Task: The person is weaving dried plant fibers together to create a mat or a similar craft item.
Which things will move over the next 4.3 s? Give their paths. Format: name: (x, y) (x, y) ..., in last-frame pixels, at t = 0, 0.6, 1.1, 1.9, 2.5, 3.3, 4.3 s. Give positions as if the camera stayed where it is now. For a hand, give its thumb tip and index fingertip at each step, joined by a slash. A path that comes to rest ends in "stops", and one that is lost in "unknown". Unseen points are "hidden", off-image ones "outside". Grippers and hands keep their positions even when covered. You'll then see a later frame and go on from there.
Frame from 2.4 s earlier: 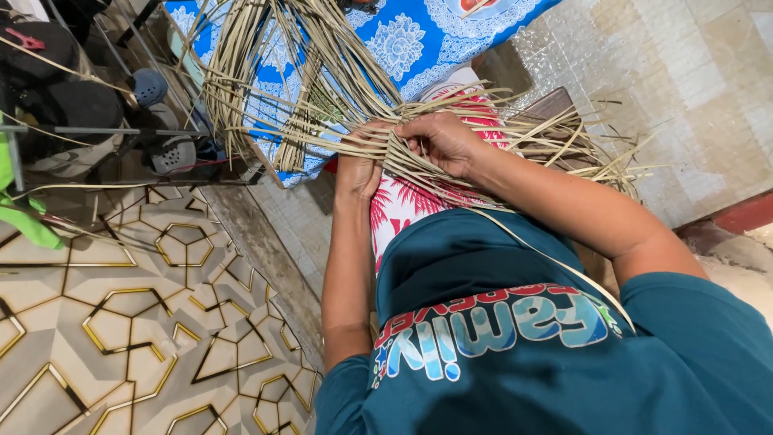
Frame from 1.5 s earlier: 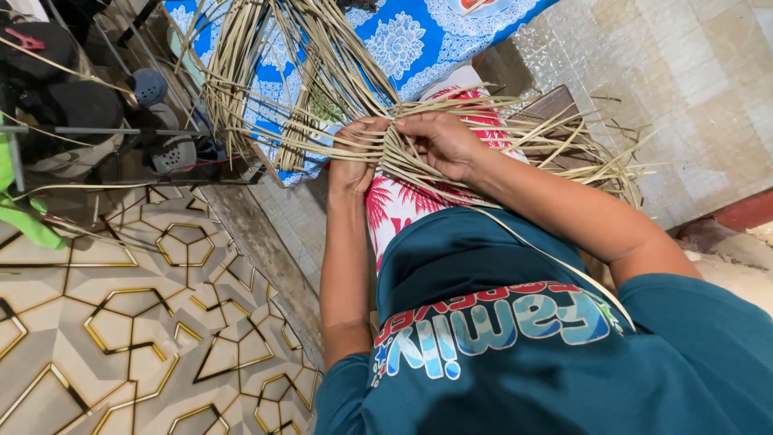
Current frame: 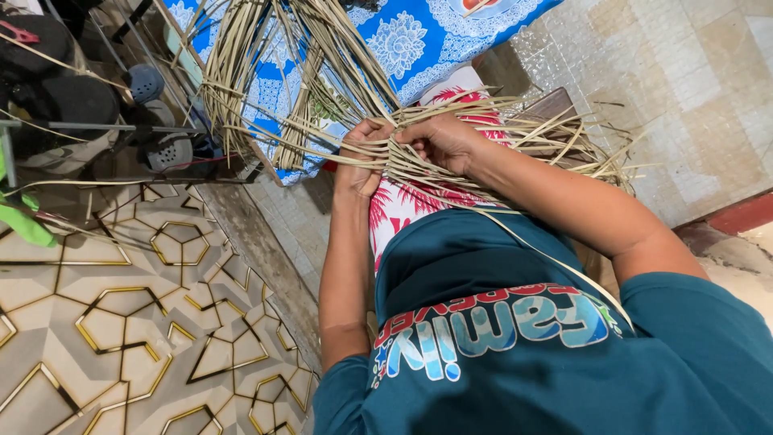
partly woven dried fiber piece: (397, 152) (398, 148) (404, 149) (394, 143) (398, 91) (399, 76) (390, 50)
left hand: (392, 128)/(390, 127) (390, 132)/(394, 118) (394, 122)/(391, 120) (367, 110)/(368, 116) (296, 151)/(319, 133) (338, 90)/(427, 97) (453, 152)/(467, 146)
right hand: (399, 136)/(409, 136) (397, 125)/(404, 130) (392, 126)/(399, 132) (404, 212)/(411, 100) (446, 130)/(439, 97) (456, 122)/(457, 115) (417, 99)/(436, 107)

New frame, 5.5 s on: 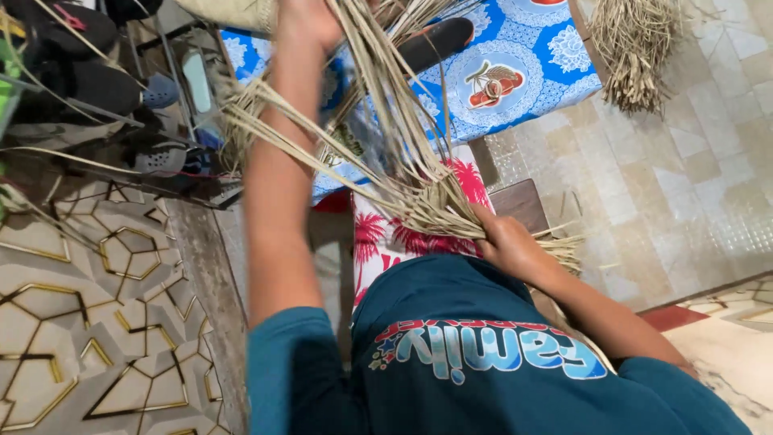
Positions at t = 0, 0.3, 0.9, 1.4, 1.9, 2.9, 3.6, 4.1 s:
partly woven dried fiber piece: (435, 203) (412, 166) (390, 157) (386, 168) (375, 173) (355, 199) stops
left hand: outside (319, 13)/(324, 26) (354, 162)/(357, 154) (346, 134)/(356, 157) (337, 152)/(354, 168) (266, 198)/(269, 189) (281, 195)/(284, 189) (280, 193)/(278, 188)
right hand: (474, 243)/(463, 211) (443, 213)/(435, 197) (421, 206)/(416, 193) (522, 260)/(498, 219) (546, 245)/(537, 178) (363, 219)/(371, 230) (345, 141)/(321, 133) (348, 143)/(315, 133)

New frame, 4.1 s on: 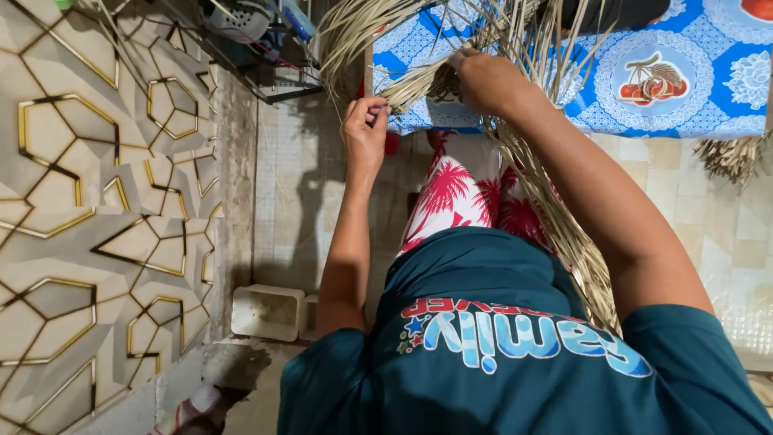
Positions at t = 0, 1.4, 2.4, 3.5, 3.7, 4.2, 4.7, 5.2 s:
left hand: (384, 109)/(386, 102) (394, 107)/(397, 104) (394, 107)/(403, 98) outside (148, 257)/(139, 255) (528, 230)/(541, 220) (532, 210)/(535, 207) (484, 145)/(492, 144)
right hand: (485, 84)/(449, 59) (489, 97)/(432, 87) (491, 98)/(443, 87) (486, 90)/(445, 66) (448, 104)/(429, 89) (548, 250)/(533, 229) (541, 214)/(540, 208) (570, 261)/(567, 264)

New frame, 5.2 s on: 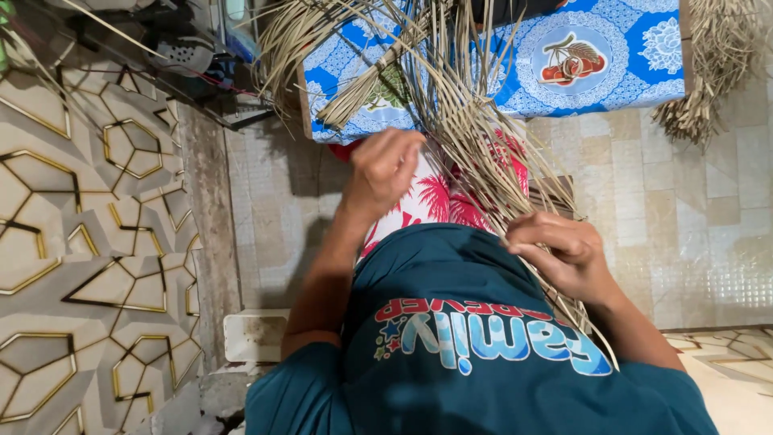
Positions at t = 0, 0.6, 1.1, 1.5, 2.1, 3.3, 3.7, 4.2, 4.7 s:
single dried fiber strand: (465, 193) (429, 168) (498, 207) (506, 223) (498, 142) (745, 134) (558, 231) (557, 168) (572, 149)
left hand: (418, 145)/(426, 143) (255, 71)/(266, 72) (483, 212)/(494, 197) (462, 263)/(466, 263) (366, 152)/(371, 156) (392, 172)/(392, 168) (523, 228)/(522, 230) (487, 233)/(492, 224) (478, 205)/(477, 195)
right hand: (505, 247)/(503, 250) (575, 258)/(569, 257) (516, 209)/(502, 209) (567, 172)/(550, 176) (663, 139)/(653, 139) outside/(763, 158) (533, 203)/(473, 196) (689, 35)/(665, 46) (681, 50)/outside

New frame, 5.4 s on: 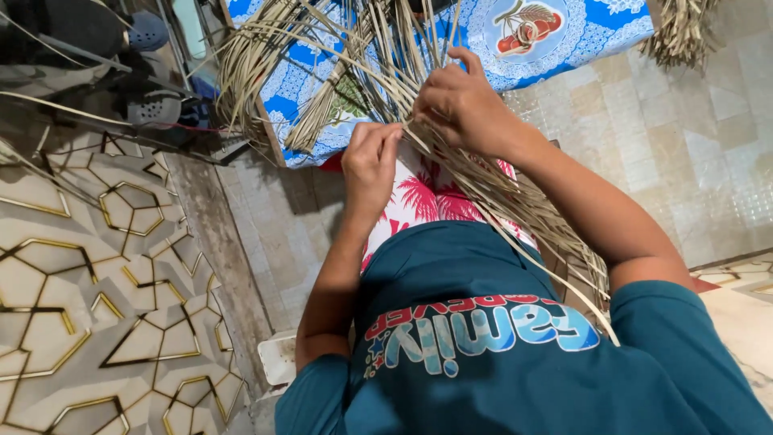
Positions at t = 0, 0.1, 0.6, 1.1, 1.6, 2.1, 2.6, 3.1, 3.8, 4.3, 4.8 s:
partly woven dried fiber piece: (432, 135) (430, 133) (429, 122) (434, 121) (427, 123) (427, 120) (425, 120) (420, 125) (416, 130) (419, 139) (422, 134)
single dried fiber strand: (407, 121) (407, 118) (412, 107) (417, 103) (412, 105) (413, 102) (413, 103) (409, 109) (405, 118) (390, 128) (394, 122)
left hand: (397, 134)/(400, 123) (395, 128)/(397, 122) (401, 124)/(403, 114) (395, 122)/(399, 124) (394, 122)/(398, 124) (398, 117)/(403, 119) (397, 117)/(400, 124) (393, 126)/(397, 129) stops
right hand: (414, 118)/(419, 115) (415, 115)/(422, 113) (423, 95)/(431, 92) (441, 77)/(448, 73) (430, 101)/(440, 98) (431, 92)/(441, 95) (428, 90)/(437, 91) (425, 101)/(435, 101) (419, 119)/(430, 97) (398, 138)/(390, 126) (397, 121)/(391, 119)

